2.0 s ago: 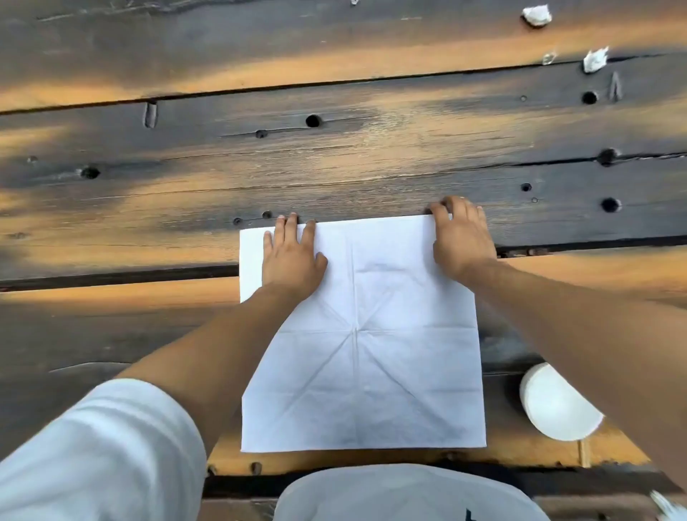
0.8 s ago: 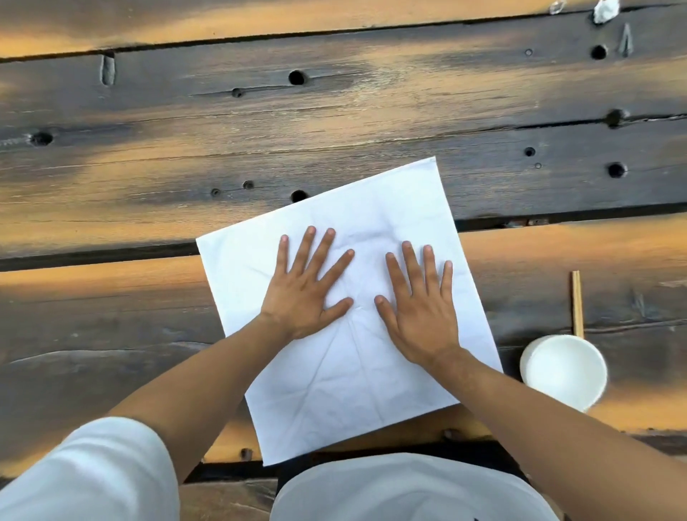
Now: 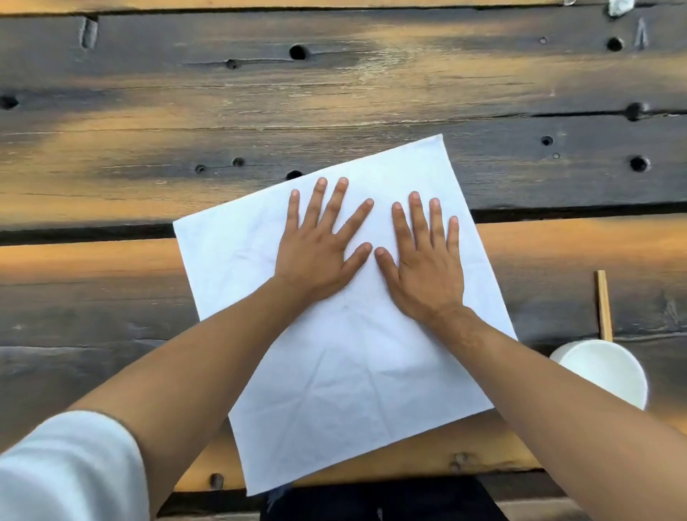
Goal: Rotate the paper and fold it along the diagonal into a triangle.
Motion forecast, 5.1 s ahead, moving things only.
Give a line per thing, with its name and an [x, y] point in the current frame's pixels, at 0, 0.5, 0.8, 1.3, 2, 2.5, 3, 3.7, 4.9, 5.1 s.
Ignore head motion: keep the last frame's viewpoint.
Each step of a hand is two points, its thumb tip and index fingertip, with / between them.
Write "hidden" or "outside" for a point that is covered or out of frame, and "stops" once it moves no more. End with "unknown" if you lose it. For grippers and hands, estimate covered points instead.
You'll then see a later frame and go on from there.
white square napkin: [350, 306] [348, 305] [344, 307] [342, 306] [349, 311] [347, 304] [347, 298] [344, 296] [340, 281] [346, 263]
left hand: [367, 242]/[364, 197] [318, 291]/[306, 244] [311, 298]/[296, 248] [307, 301]/[288, 252] [310, 298]/[283, 257] [308, 297]/[278, 257] [307, 287]/[275, 249] [291, 199]/[270, 174] [257, 154]/[269, 149] [260, 152]/[263, 143]
right hand: [384, 247]/[403, 205] [364, 326]/[377, 279] [369, 336]/[384, 287] [397, 313]/[422, 273] [401, 295]/[419, 253] [398, 281]/[411, 237] [395, 272]/[408, 229] [419, 181]/[421, 161] [406, 141]/[398, 136] [418, 138]/[413, 131]

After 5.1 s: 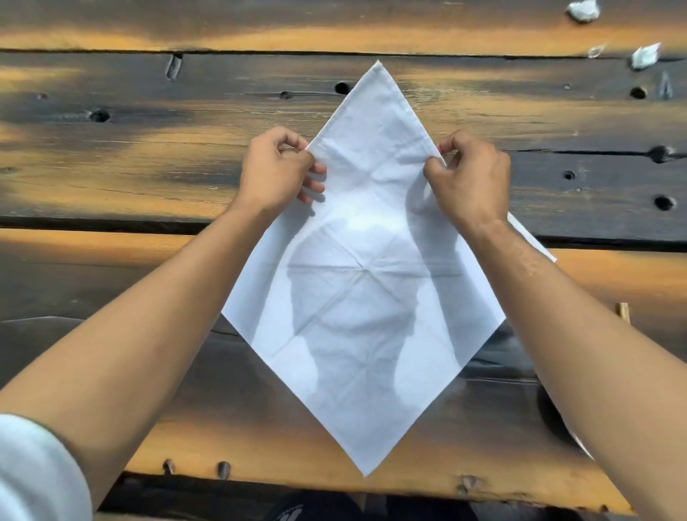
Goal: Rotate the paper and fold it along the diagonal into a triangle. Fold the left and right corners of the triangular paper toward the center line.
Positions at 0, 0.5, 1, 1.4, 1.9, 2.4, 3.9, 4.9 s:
white square napkin: [367, 270] [365, 312] [363, 328] [362, 335] [361, 338] [361, 330] [369, 316] [357, 310]
left hand: [302, 165]/[306, 157] [312, 302]/[301, 282] [325, 375]/[304, 352] [323, 391]/[311, 385] [327, 465]/[336, 440] [340, 452]/[344, 410] [301, 347]/[294, 319] [319, 469]/[338, 440]
right hand: [442, 161]/[438, 156] [443, 312]/[438, 295] [408, 380]/[443, 356] [380, 428]/[385, 413] [370, 440]/[374, 452] [377, 411]/[384, 426] [368, 418]/[368, 400] [351, 449]/[357, 445]

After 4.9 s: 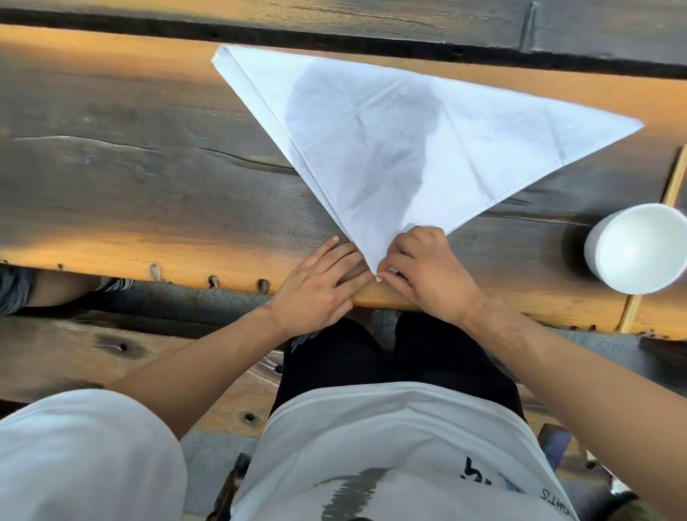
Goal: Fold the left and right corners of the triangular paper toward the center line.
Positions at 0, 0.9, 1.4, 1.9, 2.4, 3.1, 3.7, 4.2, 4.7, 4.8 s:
white square napkin: [397, 140] [399, 146] [407, 146] [401, 156] [397, 159] [394, 166] [392, 169] [396, 174] stops
left hand: [350, 288]/[367, 267] [349, 284]/[362, 265] [382, 272]/[375, 265] [390, 275]/[379, 273] [387, 282]/[378, 279] [489, 177]/[503, 130] [463, 160]/[466, 109] [348, 144]/[353, 99] [276, 135]/[265, 87] [276, 134]/[265, 88]
right hand: [382, 270]/[386, 270] [384, 270]/[389, 274] [392, 270]/[394, 271] [478, 181]/[506, 143] [530, 124]/[562, 89] [527, 120]/[570, 84] stops

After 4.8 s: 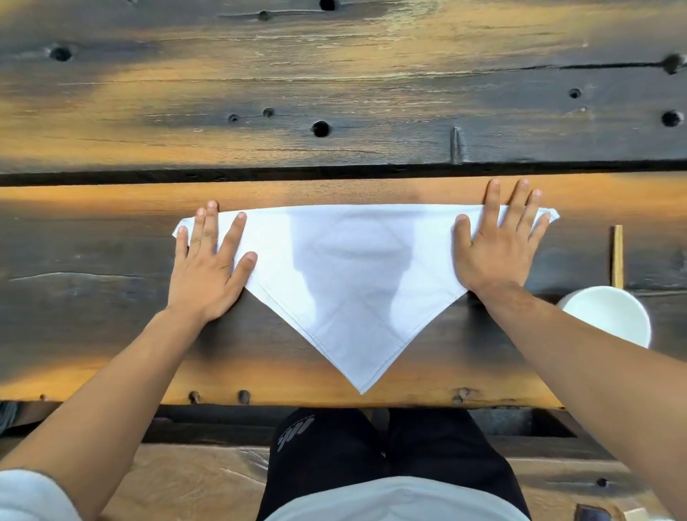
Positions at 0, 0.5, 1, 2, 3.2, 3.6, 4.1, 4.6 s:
white square napkin: [363, 271] [362, 276] [366, 271] [364, 273] [361, 271] [363, 269] [381, 271] [386, 272]
left hand: [248, 254]/[236, 215] [338, 249]/[328, 208] [288, 249]/[273, 210] [295, 251]/[283, 213] [206, 225]/[200, 227] [315, 323]/[318, 325] [342, 374]/[347, 375] [342, 392]/[356, 381]
right hand: [467, 219]/[500, 186] [363, 245]/[372, 203] [451, 230]/[463, 194] [433, 236]/[449, 197] [280, 277]/[284, 238] [372, 262]/[356, 278] [360, 312]/[364, 317] [364, 316]/[375, 336]

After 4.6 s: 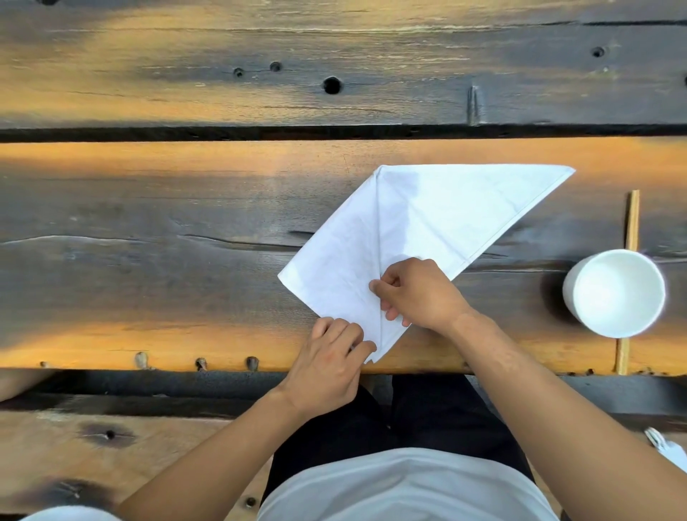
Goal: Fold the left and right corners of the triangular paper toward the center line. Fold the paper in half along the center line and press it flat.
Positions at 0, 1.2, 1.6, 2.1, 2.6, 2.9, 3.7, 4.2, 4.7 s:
white square napkin: [399, 236] [401, 246] [402, 246] [402, 245] [401, 241] [414, 241] [399, 247] [385, 259] [382, 261]
left hand: [353, 357]/[367, 347] [362, 275]/[342, 226] [337, 325]/[310, 272] [385, 315]/[363, 261] [397, 319]/[369, 256] [406, 231]/[389, 188] [369, 161]/[382, 159] stops
right hand: [377, 281]/[388, 301] [372, 218]/[376, 173] [372, 218]/[375, 172] [366, 231]/[370, 185] [381, 223]/[386, 181] [516, 212]/[538, 202] [487, 211]/[490, 198] [406, 295]/[430, 256] [409, 346]/[400, 339]

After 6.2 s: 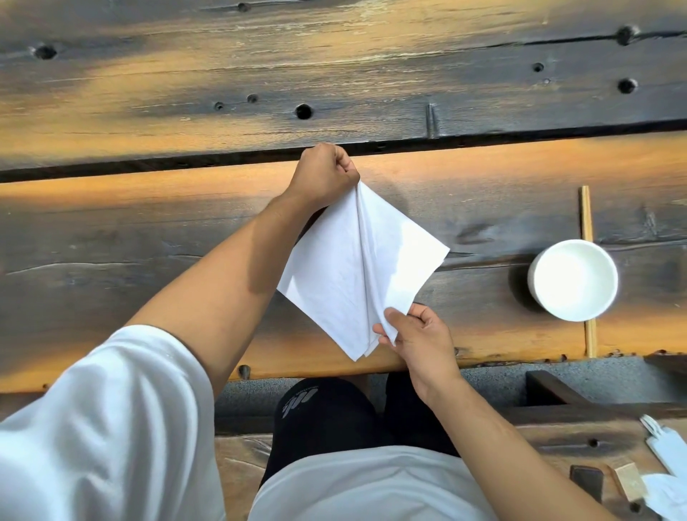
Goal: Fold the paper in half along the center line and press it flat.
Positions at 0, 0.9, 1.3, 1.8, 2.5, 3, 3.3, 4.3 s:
left hand: [345, 174]/[350, 182] [346, 170]/[351, 176] [345, 168]/[348, 174] [349, 171]/[349, 176] [355, 175]/[350, 173] [359, 181]/[350, 172] [365, 181]/[350, 169] [353, 254]/[343, 214]
right hand: [386, 312]/[390, 310] [392, 283]/[384, 296] [386, 290]/[381, 295] [374, 315]/[392, 324] [386, 281]/[404, 306] [353, 250]/[371, 210] [380, 279]/[416, 241] [360, 269]/[373, 227]

